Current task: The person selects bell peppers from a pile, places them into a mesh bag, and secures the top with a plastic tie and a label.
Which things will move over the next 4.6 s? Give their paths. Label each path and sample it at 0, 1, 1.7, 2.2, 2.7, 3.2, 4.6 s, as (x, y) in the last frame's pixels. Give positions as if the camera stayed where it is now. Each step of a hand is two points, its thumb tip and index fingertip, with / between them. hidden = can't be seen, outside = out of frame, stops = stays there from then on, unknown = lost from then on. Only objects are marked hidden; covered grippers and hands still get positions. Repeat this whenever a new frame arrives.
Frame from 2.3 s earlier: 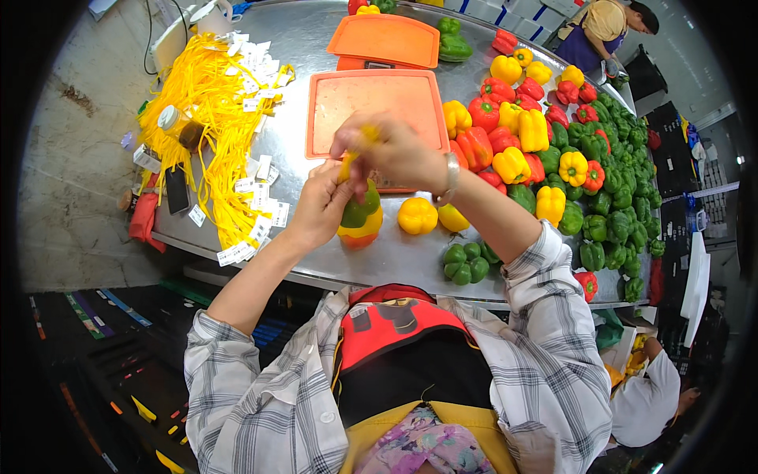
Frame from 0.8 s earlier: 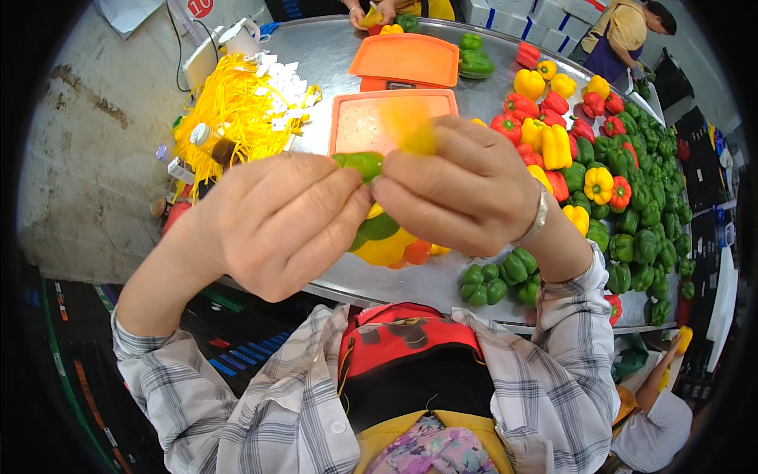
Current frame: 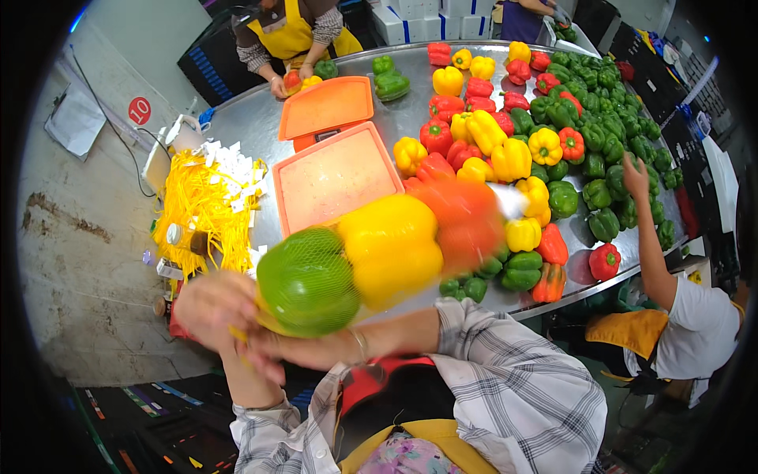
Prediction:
mesh bag of three bell peppers: (385, 251) (327, 300) (333, 286) (332, 288) (326, 287) (326, 279) (329, 272)
left hand: (253, 307)/(244, 305) (312, 274)/(311, 271) (328, 269)/(323, 267) (327, 271)/(321, 268) (320, 272)/(306, 253) (318, 265)/(294, 249) (320, 259)/(300, 255)
right hand: (270, 339)/(253, 330) (327, 274)/(316, 267) (336, 278)/(329, 269) (334, 265)/(332, 260) (323, 261)/(324, 258) (323, 259)/(325, 256) (329, 256)/(335, 252)

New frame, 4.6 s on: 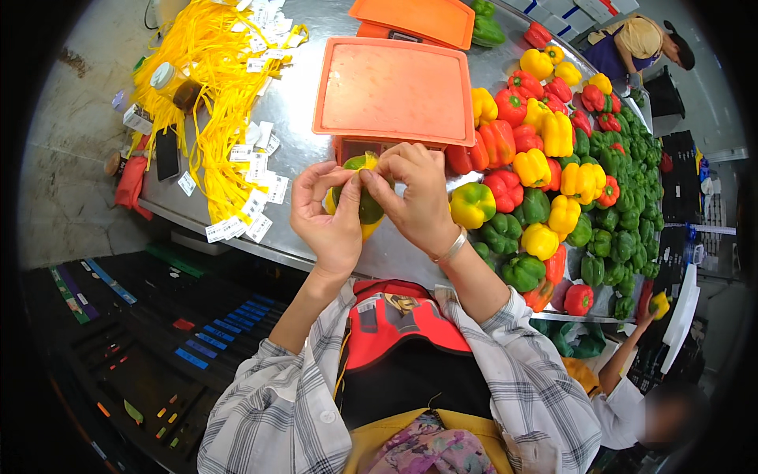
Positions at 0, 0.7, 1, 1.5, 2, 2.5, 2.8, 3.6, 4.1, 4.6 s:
mesh bag of three bell peppers: (364, 201) (365, 202) (360, 200) (354, 215) (362, 201) (362, 199) (358, 200) (365, 196) (369, 198) (372, 198)
left hand: (357, 179)/(330, 163) (360, 174)/(327, 162) (342, 177)/(332, 173) (329, 166)/(305, 158) (348, 179)/(318, 174) (338, 170)/(313, 169) (343, 173)/(319, 170) (358, 177)/(332, 176) (358, 177)/(345, 165) (360, 175)/(361, 170)
right hand: (370, 180)/(381, 179) (377, 187)/(386, 182) (365, 187)/(374, 183) (358, 205)/(366, 198) (364, 189)/(372, 187) (385, 194)/(398, 160) (365, 189)/(367, 182) (373, 186)/(387, 186) (424, 170)/(423, 160) (379, 172)/(379, 165)

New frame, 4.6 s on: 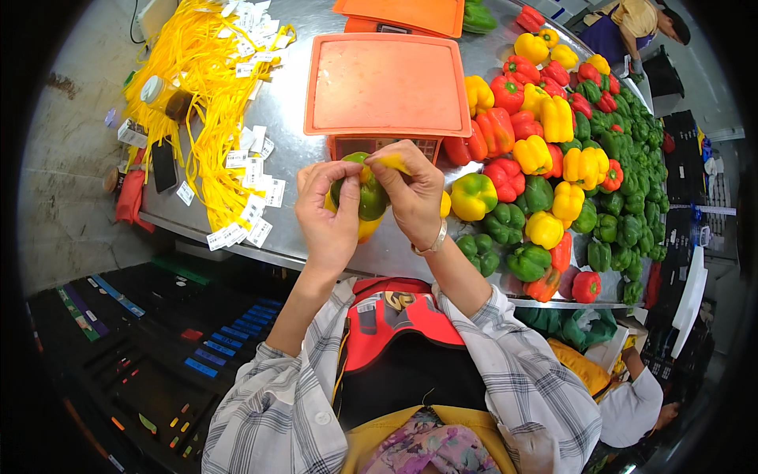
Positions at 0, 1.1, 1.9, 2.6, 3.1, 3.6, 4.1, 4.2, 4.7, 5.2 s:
mesh bag of three bell peppers: (365, 198) (348, 196) hidden (185, 454) hidden hidden hidden hidden hidden hidden
yellow bell pepper: (544, 230) (544, 230) (544, 230) (544, 230) (544, 230) (544, 230) (536, 226) (536, 225) (491, 196) (361, 62)
left hand: (351, 175)/(352, 169) (363, 232)/(322, 165) unknown
right hand: (369, 171)/(369, 163) (375, 150)/(347, 140) (224, 304)/(212, 303) outside (210, 448)/(193, 439) (452, 264)/(454, 258) (522, 235)/(554, 222) (519, 233)/(550, 219) (483, 237)/(525, 199) (486, 238)/(497, 201)

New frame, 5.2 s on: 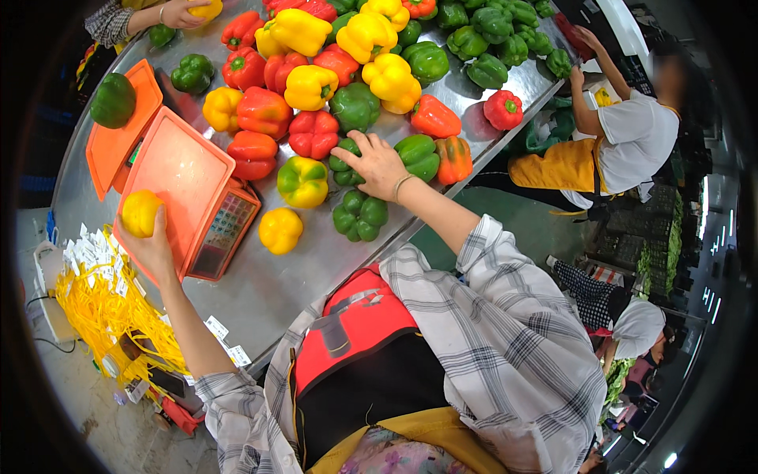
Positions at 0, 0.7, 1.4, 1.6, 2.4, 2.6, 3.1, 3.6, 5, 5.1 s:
lobed green bell pepper: (348, 162) (348, 162) (365, 163) (353, 148) (159, 174) stops
red bell pepper: (317, 9) (317, 9) (317, 9) (317, 9) (317, 9) (317, 9) outside (153, 249) (168, 229) (168, 229)
left hand: (159, 208)/(119, 214) (316, 200)/(316, 182) (367, 188)/(369, 140) (353, 169)/(341, 117) (176, 186)/(155, 167) (208, 174)/(198, 160) (265, 205)/(258, 195) (283, 256)/(275, 246) (281, 299)/(282, 297) (273, 304)/(274, 304)
right hand: (364, 183)/(335, 151) (349, 169)/(347, 163) (489, 201)/(487, 194) (450, 148)/(453, 137) (308, 50)/(290, 30) (301, 15)/outside (272, 7)/outside (188, 222)/(146, 234) (270, 247)/(271, 257) (267, 239)/(270, 248)

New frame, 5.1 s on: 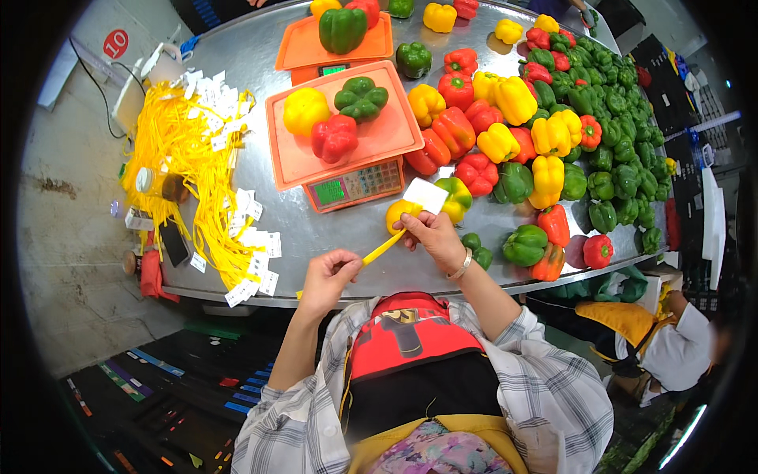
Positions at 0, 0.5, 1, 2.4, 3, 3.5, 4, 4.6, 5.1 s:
lobed green bell pepper: (361, 98) (357, 98) (454, 166) (493, 122) (451, 83) (447, 77) (489, 3) stops
dark green bell pepper: (627, 181) (627, 181) (627, 181) (627, 181) (627, 181) (627, 190) (615, 209) (398, 108) (388, 113)
yellow mesh sleeve with white label: (383, 248) (326, 260) (415, 246) (462, 201) (428, 157) (421, 150) (437, 141) (426, 287) (373, 257)
left hand: (360, 264)/(360, 265) (347, 238)/(335, 256) (428, 180)/(415, 158) (492, 140)/(463, 113) (414, 79)/(420, 89) (410, 76)/(413, 83) (426, 70)/(432, 70) (428, 268)/(440, 254) (361, 257)/(373, 232)
right hand: (404, 214)/(395, 223) (357, 122)/(354, 80) (436, 189)/(463, 141) (486, 157)/(512, 116) (560, 192)/(578, 173) (613, 197)/(632, 191) (628, 213)/(620, 204) (411, 94)/(412, 86) (385, 263)/(381, 256)

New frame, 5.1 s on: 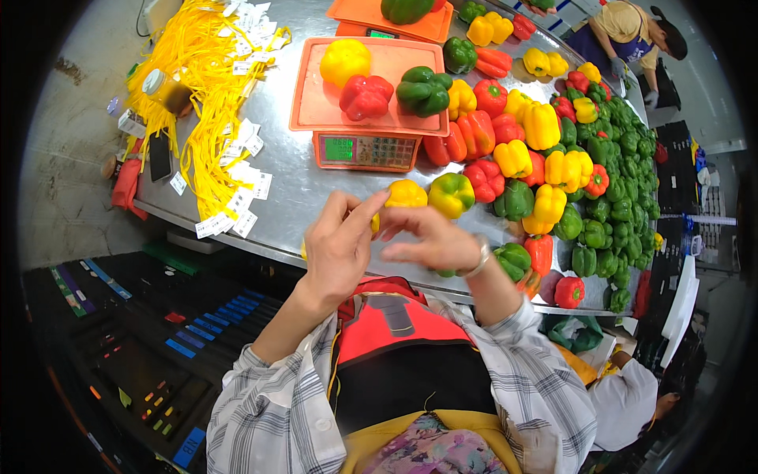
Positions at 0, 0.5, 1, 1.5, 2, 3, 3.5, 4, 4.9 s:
yellow mesh sleeve with white label: (374, 223) (376, 189) (347, 189) (369, 189) (379, 211) (383, 200) (378, 218) (387, 194) (403, 178)
left hand: (360, 219)/(383, 197) (317, 201)/(320, 194) (246, 158)/(245, 153) (348, 210)/(353, 182) (361, 168)/(365, 187) (379, 209)/(370, 210) (359, 173)/(368, 176) (362, 163)/(368, 151) (361, 186)/(377, 185)
right hand: (384, 232)/(380, 224) (444, 195)/(434, 199) (449, 238)/(442, 239) (398, 214)/(412, 224) (418, 177)/(416, 200) (417, 163)/(414, 167) (393, 200)/(390, 202) (425, 185)/(407, 201) (452, 135)/(434, 133)

